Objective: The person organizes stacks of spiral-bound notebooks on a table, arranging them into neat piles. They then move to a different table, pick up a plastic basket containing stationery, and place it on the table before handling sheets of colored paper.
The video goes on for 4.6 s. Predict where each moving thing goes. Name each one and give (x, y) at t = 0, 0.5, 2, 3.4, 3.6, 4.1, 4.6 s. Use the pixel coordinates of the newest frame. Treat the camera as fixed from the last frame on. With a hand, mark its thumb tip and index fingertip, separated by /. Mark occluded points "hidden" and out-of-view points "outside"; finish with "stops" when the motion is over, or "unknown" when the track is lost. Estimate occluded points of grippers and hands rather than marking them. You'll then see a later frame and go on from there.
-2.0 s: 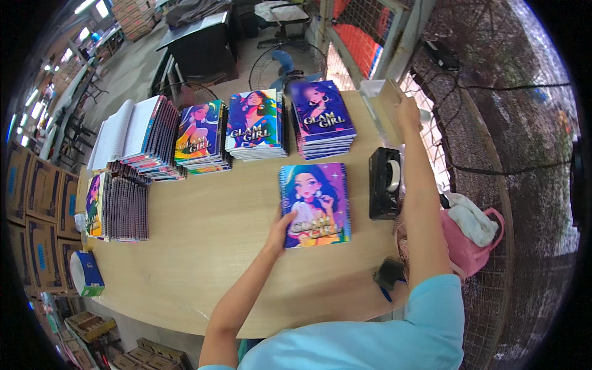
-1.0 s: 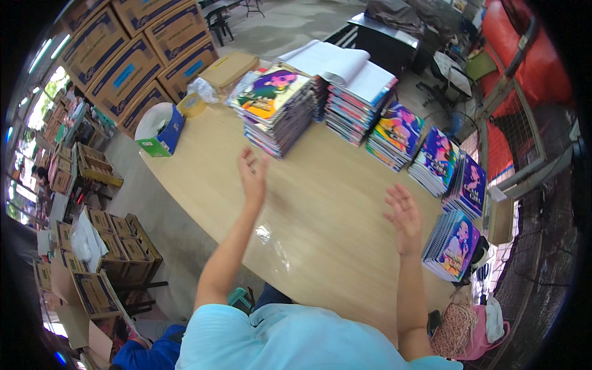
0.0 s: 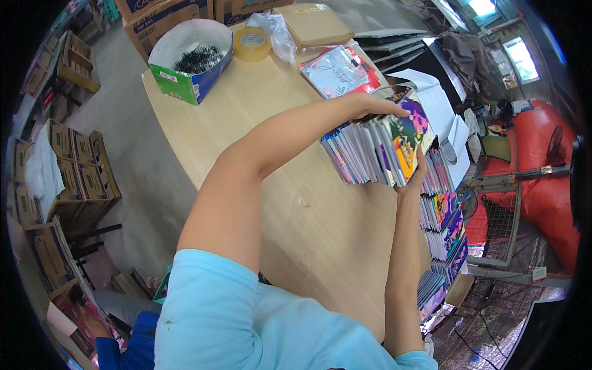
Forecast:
white and green notebook stack with sunglasses girl cover: (401, 141) (404, 144) (372, 232) (419, 269) (425, 272) stops
orange and blue notebook stack: (347, 157) (347, 157) (347, 157) (347, 157) (347, 157) (362, 140) (388, 206)
left hand: (413, 119)/(400, 128) (409, 127)/(396, 130) (369, 237)/(361, 211) (405, 242)/(398, 226) (378, 180)/(363, 162) (351, 118)/(346, 130) (379, 189)/(377, 183)
right hand: (420, 148)/(405, 137) (421, 151)/(407, 142) (387, 251)/(386, 233) (441, 267)/(452, 263) (420, 228)/(426, 219) (375, 151)/(365, 151) (391, 215)/(390, 211)

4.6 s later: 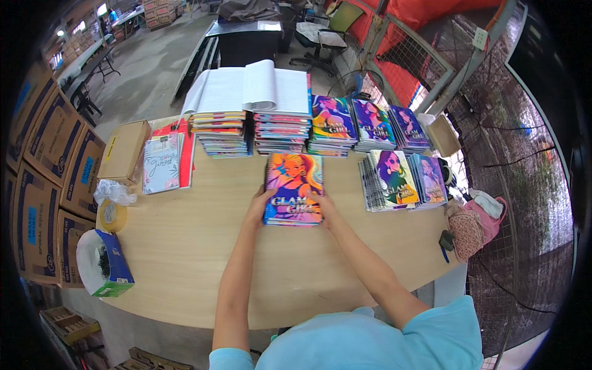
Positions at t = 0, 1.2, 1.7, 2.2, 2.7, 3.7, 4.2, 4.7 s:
orange and blue notebook stack: (294, 189) (347, 171) stops
pink and sky-blue notebook stack: (282, 100) (289, 103) (284, 103) (275, 97) (279, 98) (281, 107) (283, 105) (292, 160)
left hand: (274, 189)/(273, 183) (249, 115)/(243, 116) (280, 98)/(255, 97) (275, 111)/(276, 99) (253, 137)/(248, 131) (245, 122)/(263, 127) (254, 99)/(272, 116) (271, 190)/(264, 177)
right hand: (305, 190)/(307, 183) (308, 89)/(318, 91) (306, 95)/(307, 95) (309, 88)/(305, 97) (302, 90)/(304, 100) (296, 100)/(296, 114) (301, 98)/(296, 112) (319, 170)/(329, 150)

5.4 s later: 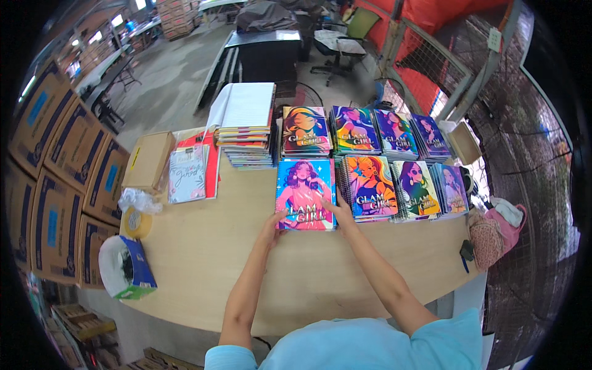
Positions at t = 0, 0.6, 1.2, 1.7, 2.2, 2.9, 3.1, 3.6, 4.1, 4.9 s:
red and yellow notebook stack: (246, 111) (246, 111) (246, 111) (233, 111) (229, 105) (237, 111) (240, 112) (247, 120) (233, 189) (250, 194)
left hand: (285, 210)/(289, 211) (284, 212)/(287, 213) (289, 205)/(284, 203) (195, 146)/(223, 145) (194, 107)/(211, 94) (218, 107)/(242, 117) (229, 106)/(247, 119) (242, 127)/(234, 148) (219, 217)/(224, 202) (219, 180)/(223, 184)
right hand: (322, 202)/(336, 187) (317, 201)/(328, 185) (332, 208)/(337, 193) (266, 108)/(279, 111) (282, 106)/(284, 110) (266, 103)/(262, 109) (265, 104)/(263, 111) (272, 113)/(268, 120) (261, 205)/(282, 188) (267, 220)/(285, 211)

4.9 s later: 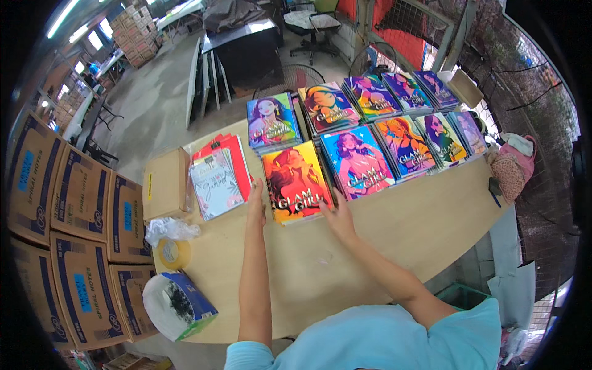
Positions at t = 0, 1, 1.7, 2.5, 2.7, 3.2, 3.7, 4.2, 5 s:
red and yellow notebook stack: (297, 182) (294, 185) (294, 185) (294, 185) (294, 185) (294, 185) (284, 188) (308, 241) (474, 192)
left hand: (255, 179)/(255, 184) (243, 127)/(256, 126) (248, 196)/(269, 189) (360, 257)/(337, 260) (361, 252)/(340, 254) (292, 242)/(275, 246) (254, 202)/(265, 202) (285, 258)/(294, 253) (468, 201)/(452, 204)
right hand: (320, 204)/(332, 190) (367, 252)/(371, 228) (378, 233)/(387, 214) (434, 151)/(424, 153) (442, 152)/(428, 152) (385, 228)/(375, 221) (315, 203)/(307, 199) (325, 242)/(323, 233) (487, 191)/(478, 191)

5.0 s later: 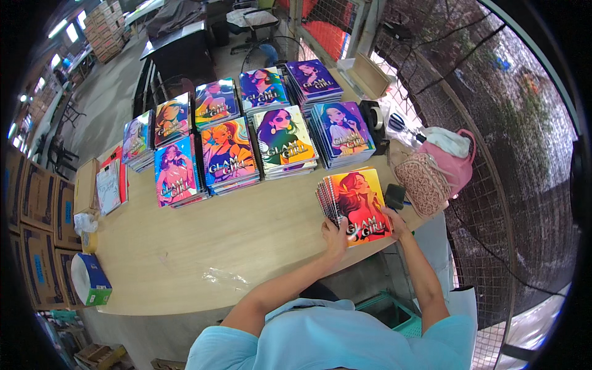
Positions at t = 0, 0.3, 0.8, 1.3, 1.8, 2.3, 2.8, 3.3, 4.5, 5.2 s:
green and violet notebook stack with long-haired girl cover: (139, 140) (139, 140) (139, 140) (144, 140) (141, 150) (169, 250) (277, 215) (280, 213) hidden hidden
left hand: (344, 218)/(330, 219) (323, 230)/(313, 223) (126, 177)/(128, 179) (148, 173)/(141, 162) (131, 162)/(139, 159) (168, 282)/(177, 273) (264, 239)/(264, 230) (253, 246)/(260, 236) unknown
right hand: (382, 208)/(372, 206) (405, 198)/(402, 190) (142, 172)/(156, 166) (154, 152)/(167, 156) (149, 154)/(162, 154) (187, 267)/(203, 248) (302, 229)/(306, 218) (389, 233)/(373, 230) outside unknown

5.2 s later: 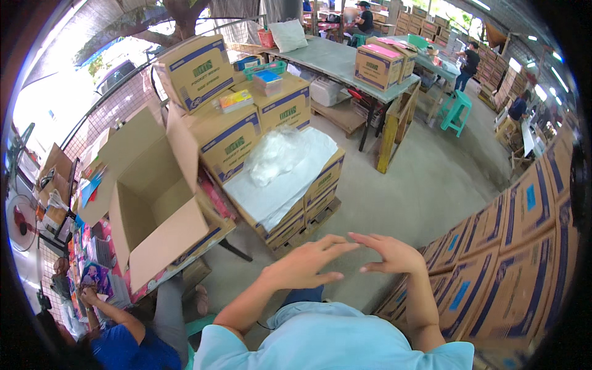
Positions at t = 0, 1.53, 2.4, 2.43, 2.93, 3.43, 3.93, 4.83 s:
teal plastic basket of stationery: (265, 69) (245, 103) (426, 114) (431, 116) (471, 132) (487, 122) (499, 116) (500, 105)
blue packing tape dispenser with yellowish roll: (246, 64) (282, 52) (456, 89) (461, 91) (495, 112) (502, 103) (507, 96) (505, 89)
left hand: (336, 277)/(355, 244) (256, 88)/(251, 91) (425, 105)/(425, 101) (429, 107)/(430, 104) (471, 123)/(471, 121) (487, 115)/(487, 114) (498, 112)/(496, 110) (496, 93)/(495, 94)
right hand: (361, 273)/(352, 232) (284, 52)/(281, 47) (435, 109)/(434, 115) (440, 112)/(439, 117) (477, 131)/(477, 134) (491, 121)/(491, 124) (502, 116)/(501, 118) (502, 104)/(502, 105)

